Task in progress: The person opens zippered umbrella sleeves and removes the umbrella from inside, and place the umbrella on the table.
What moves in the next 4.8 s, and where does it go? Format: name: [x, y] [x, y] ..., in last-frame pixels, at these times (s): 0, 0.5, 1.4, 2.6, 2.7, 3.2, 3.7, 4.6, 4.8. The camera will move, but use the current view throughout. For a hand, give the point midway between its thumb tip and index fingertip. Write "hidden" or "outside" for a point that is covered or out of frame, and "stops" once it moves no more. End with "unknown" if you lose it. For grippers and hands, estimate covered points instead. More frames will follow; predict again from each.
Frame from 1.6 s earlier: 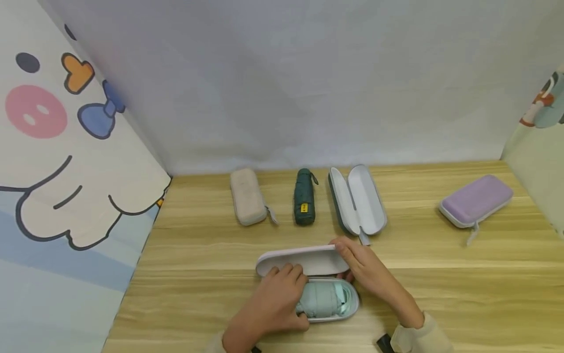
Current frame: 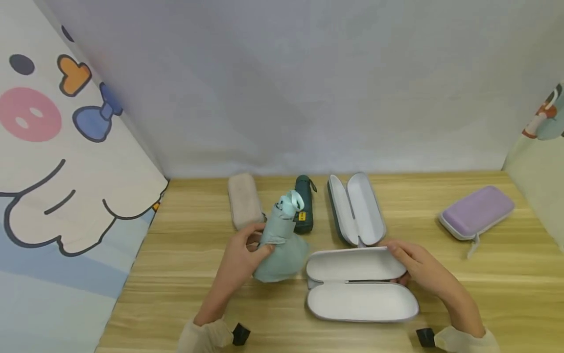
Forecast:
mint green folded umbrella: [279, 229] [279, 226] [305, 249] [304, 254] stops
pinkish umbrella case with white lining: [361, 283] [379, 279] [404, 233] [408, 209] stops
beige zippered umbrella case: [245, 201] [245, 201] [245, 201] [245, 201] [245, 201] [245, 201] [245, 201] [238, 213] [233, 221]
left hand: [269, 231] [271, 228] [294, 246] [274, 228] [269, 224] [260, 208] [261, 203] [244, 227] [240, 230]
right hand: [374, 242] [395, 238] [439, 222] [429, 219] [429, 220] [429, 224] [429, 224] [442, 234] [440, 235]

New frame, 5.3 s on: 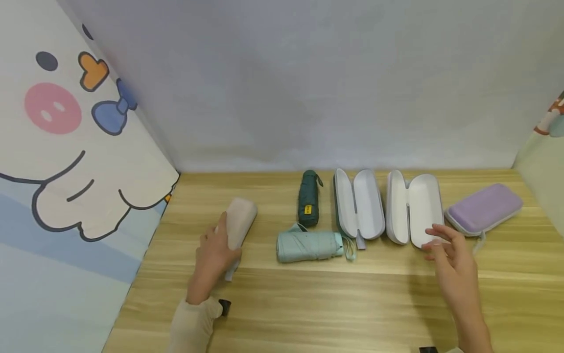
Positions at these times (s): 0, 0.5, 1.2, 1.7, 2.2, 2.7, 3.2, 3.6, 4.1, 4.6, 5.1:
beige zippered umbrella case: [235, 225] [234, 230] [255, 243] [284, 262] [310, 289] [324, 299] stops
left hand: [231, 228] [229, 233] [244, 247] [269, 262] [294, 285] [310, 290] [294, 284] [278, 293] [285, 305] [287, 312] [284, 311]
right hand: [421, 229] [402, 232] [378, 242] [357, 255] [334, 274] [327, 290] [327, 290] [326, 290] [325, 290] stops

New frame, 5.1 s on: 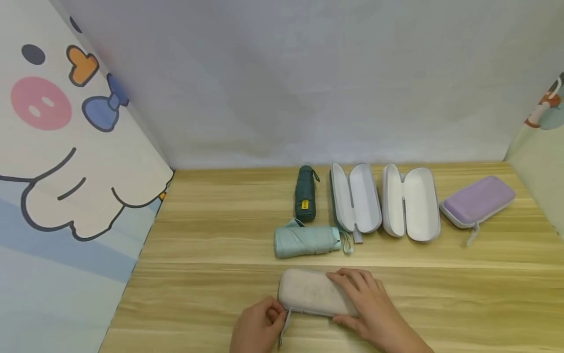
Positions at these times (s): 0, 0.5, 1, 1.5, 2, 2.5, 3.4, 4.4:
beige zippered umbrella case: [319, 293] [320, 298] [320, 300] [319, 306] stops
left hand: [283, 307] [278, 309] [274, 307] [269, 296] [273, 281] [279, 275] [297, 268] [316, 268]

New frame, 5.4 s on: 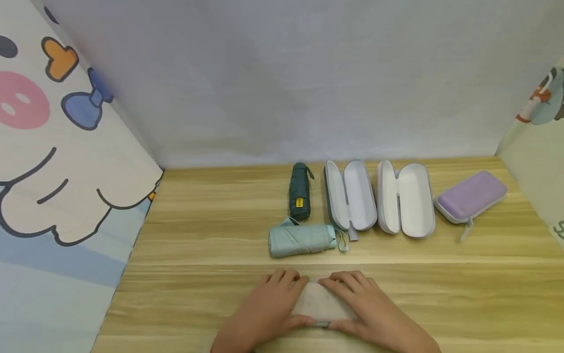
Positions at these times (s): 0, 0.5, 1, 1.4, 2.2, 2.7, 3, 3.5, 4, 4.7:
beige zippered umbrella case: [317, 306] [319, 306] [319, 305] [319, 305] [320, 307] [320, 305] [316, 303] [313, 301] [313, 300] [315, 292]
right hand: [316, 294] [315, 277] [310, 275] [310, 275] [316, 274] [326, 273] [332, 272] [341, 273] [347, 281] [352, 295]

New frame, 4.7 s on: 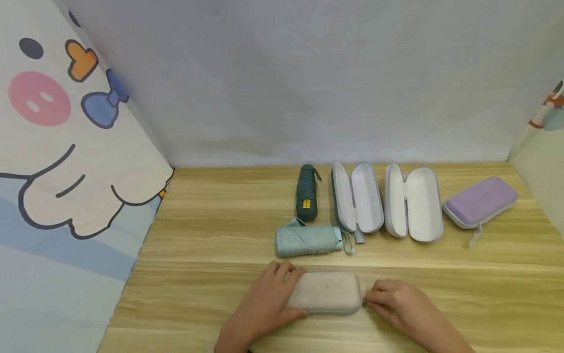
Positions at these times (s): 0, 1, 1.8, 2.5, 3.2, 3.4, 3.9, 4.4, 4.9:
beige zippered umbrella case: [320, 292] [321, 289] [319, 288] [322, 285] [326, 284] [327, 284] [327, 284] [329, 284] [333, 287]
left hand: [302, 285] [304, 280] [299, 280] [303, 277] [307, 277] [308, 277] [309, 278] [311, 279] [313, 291]
right hand: [358, 296] [345, 309] [346, 305] [343, 303] [326, 306] [319, 308] [312, 311] [318, 305] [331, 292]

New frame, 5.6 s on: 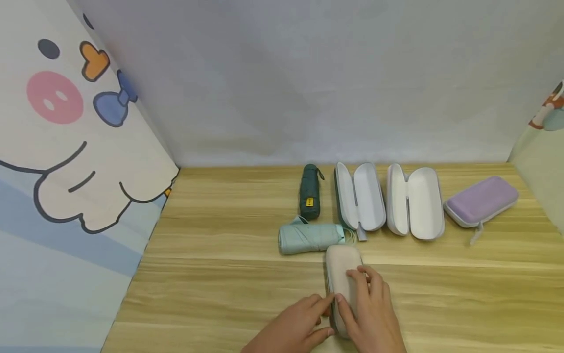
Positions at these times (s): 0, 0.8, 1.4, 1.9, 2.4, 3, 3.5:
beige zippered umbrella case: [347, 290] [348, 288] [357, 289] [364, 288] stops
left hand: [328, 304] [320, 293] [337, 291] [339, 278] [349, 279] stops
right hand: [336, 277] [335, 279] [354, 267] [366, 265] [372, 268] stops

